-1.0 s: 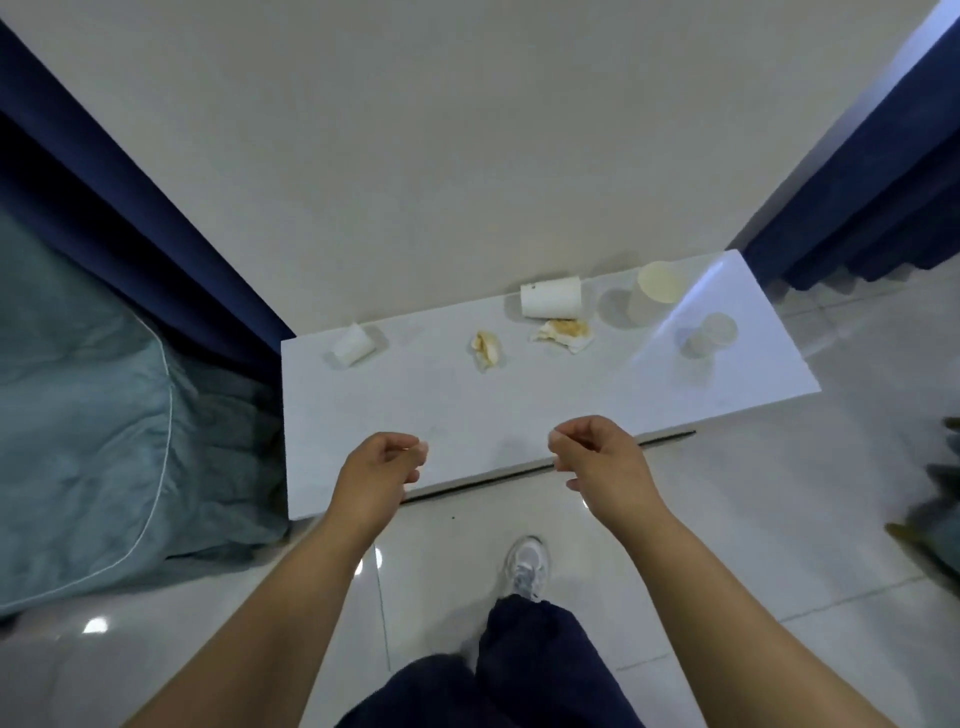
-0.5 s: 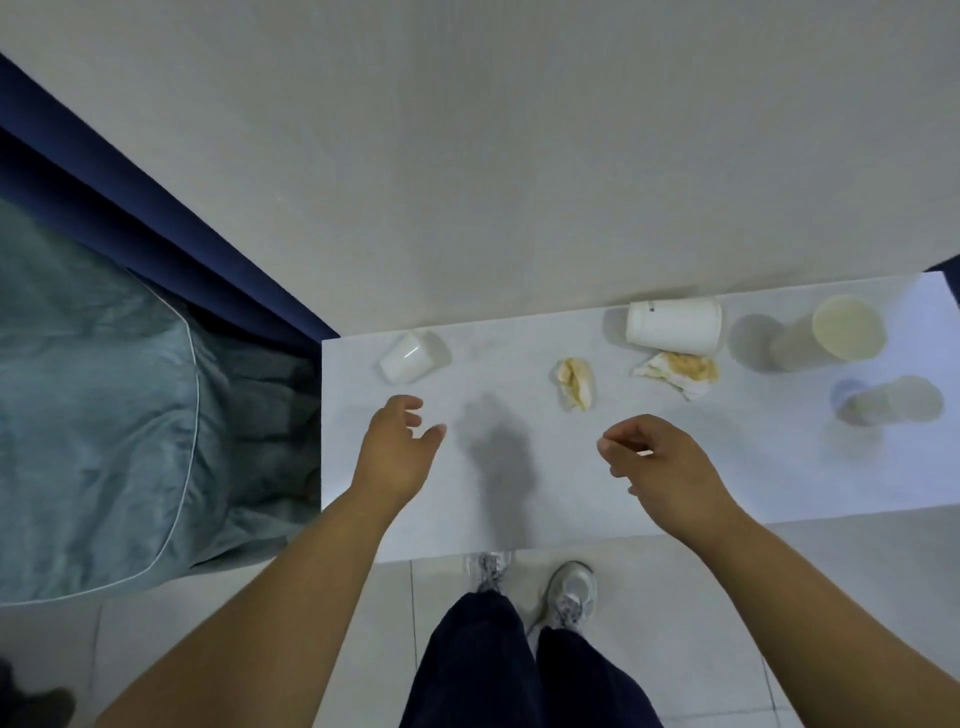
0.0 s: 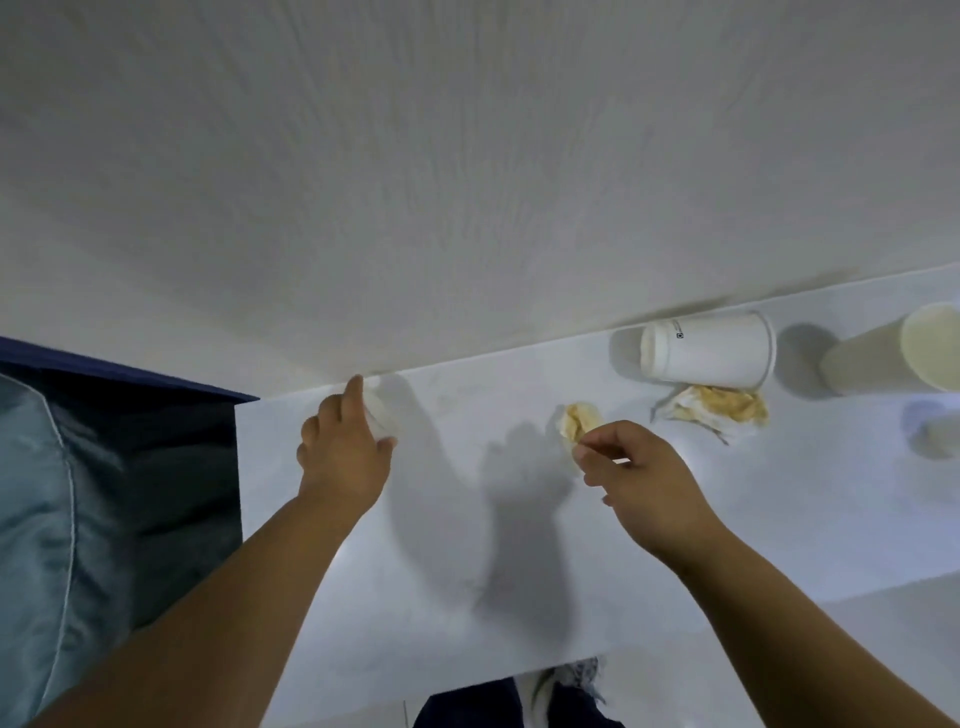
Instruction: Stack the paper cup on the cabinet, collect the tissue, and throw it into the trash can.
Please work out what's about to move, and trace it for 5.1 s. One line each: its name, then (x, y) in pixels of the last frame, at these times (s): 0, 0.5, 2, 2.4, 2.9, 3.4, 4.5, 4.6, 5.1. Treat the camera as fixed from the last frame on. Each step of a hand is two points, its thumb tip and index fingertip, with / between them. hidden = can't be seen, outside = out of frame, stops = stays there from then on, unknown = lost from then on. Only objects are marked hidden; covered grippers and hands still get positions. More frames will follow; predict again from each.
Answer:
small white cup: (369, 411) (545, 397) (791, 489) (673, 475) (558, 470) (495, 468) (482, 497) (513, 503) (817, 693)
small white cup: (943, 435) (943, 435) (807, 479) (660, 464) (551, 455) (493, 452) (479, 473) (508, 477) (775, 635)
larger stained tissue: (717, 408) (717, 408) (717, 408) (717, 408) (663, 419) (539, 407) (580, 485) (628, 502) outside
small crumpled stained tissue: (579, 425) (579, 425) (579, 425) (579, 425) (579, 425) (525, 434) (572, 497) (618, 508) outside
left hand: (393, 431)/(347, 373) (586, 421)/(529, 347) (853, 531)/(805, 443) (714, 508)/(676, 428) (598, 493)/(548, 424) (535, 486)/(478, 419) (522, 515)/(467, 446) (553, 523)/(499, 449) outside/(842, 633)
right hand: (579, 443)/(578, 444) (728, 450)/(726, 455) (871, 491)/(826, 448) (752, 436)/(771, 400) (667, 462)/(686, 450) (539, 475)/(537, 399) (581, 510)/(578, 467) (621, 520)/(626, 474) outside

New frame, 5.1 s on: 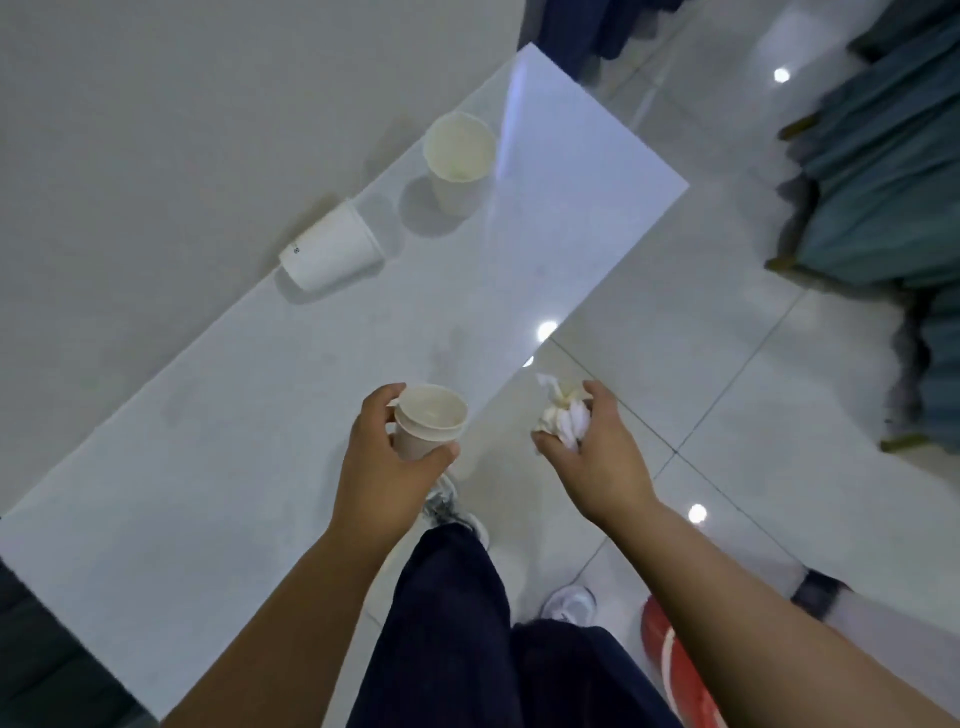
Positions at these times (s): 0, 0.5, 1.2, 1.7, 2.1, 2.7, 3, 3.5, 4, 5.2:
small white cup: (425, 428) (755, 650) outside hidden hidden hidden hidden hidden hidden hidden
small white cup: (432, 410) (768, 642) outside hidden hidden hidden hidden hidden hidden hidden
large white printed paper cup: (331, 249) (331, 249) (331, 249) (331, 249) (331, 249) (331, 249) (331, 249) (343, 239) (384, 289) (861, 663)
large cream paper cup: (459, 159) (459, 159) (459, 159) (459, 159) (459, 159) (459, 159) (459, 159) (442, 169) (472, 212) (906, 674)
larger stained tissue: (564, 414) (847, 717) outside outside hidden hidden hidden hidden hidden hidden
small crumpled stained tissue: (566, 423) (822, 712) outside hidden hidden hidden hidden hidden hidden hidden
left hand: (458, 442)/(413, 383) (761, 688)/(776, 626) outside outside (909, 630)/(887, 582) (448, 329)/(425, 312) (374, 296)/(344, 274) (363, 258)/(304, 199) (391, 303)/(350, 265) (883, 613)/(872, 523)
right hand: (536, 428)/(576, 380) (798, 706)/(814, 707) outside outside (953, 659)/(938, 639) (593, 293)/(596, 285) (490, 217)/(515, 180) (445, 183)/(426, 101) (462, 175)/(498, 153) (950, 703)/outside

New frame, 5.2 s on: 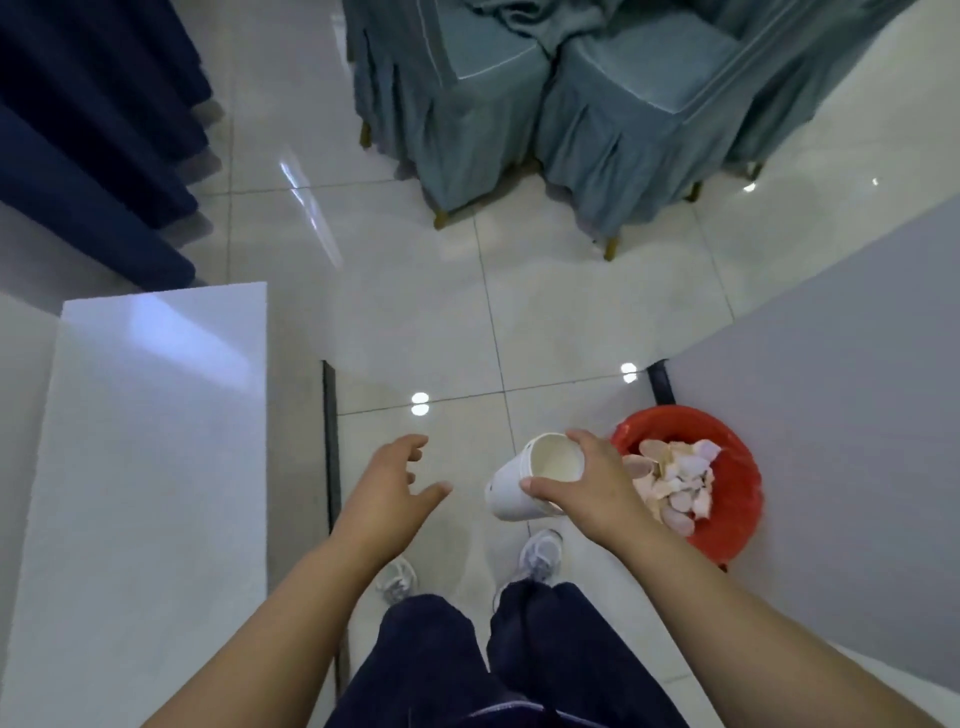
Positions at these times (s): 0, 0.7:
large white printed paper cup: (518, 489) (758, 496)
large cream paper cup: (546, 467) (765, 493)
left hand: (453, 478)/(427, 428) (691, 453)/(671, 412)
right hand: (524, 482)/(560, 428) (789, 504)/(827, 504)

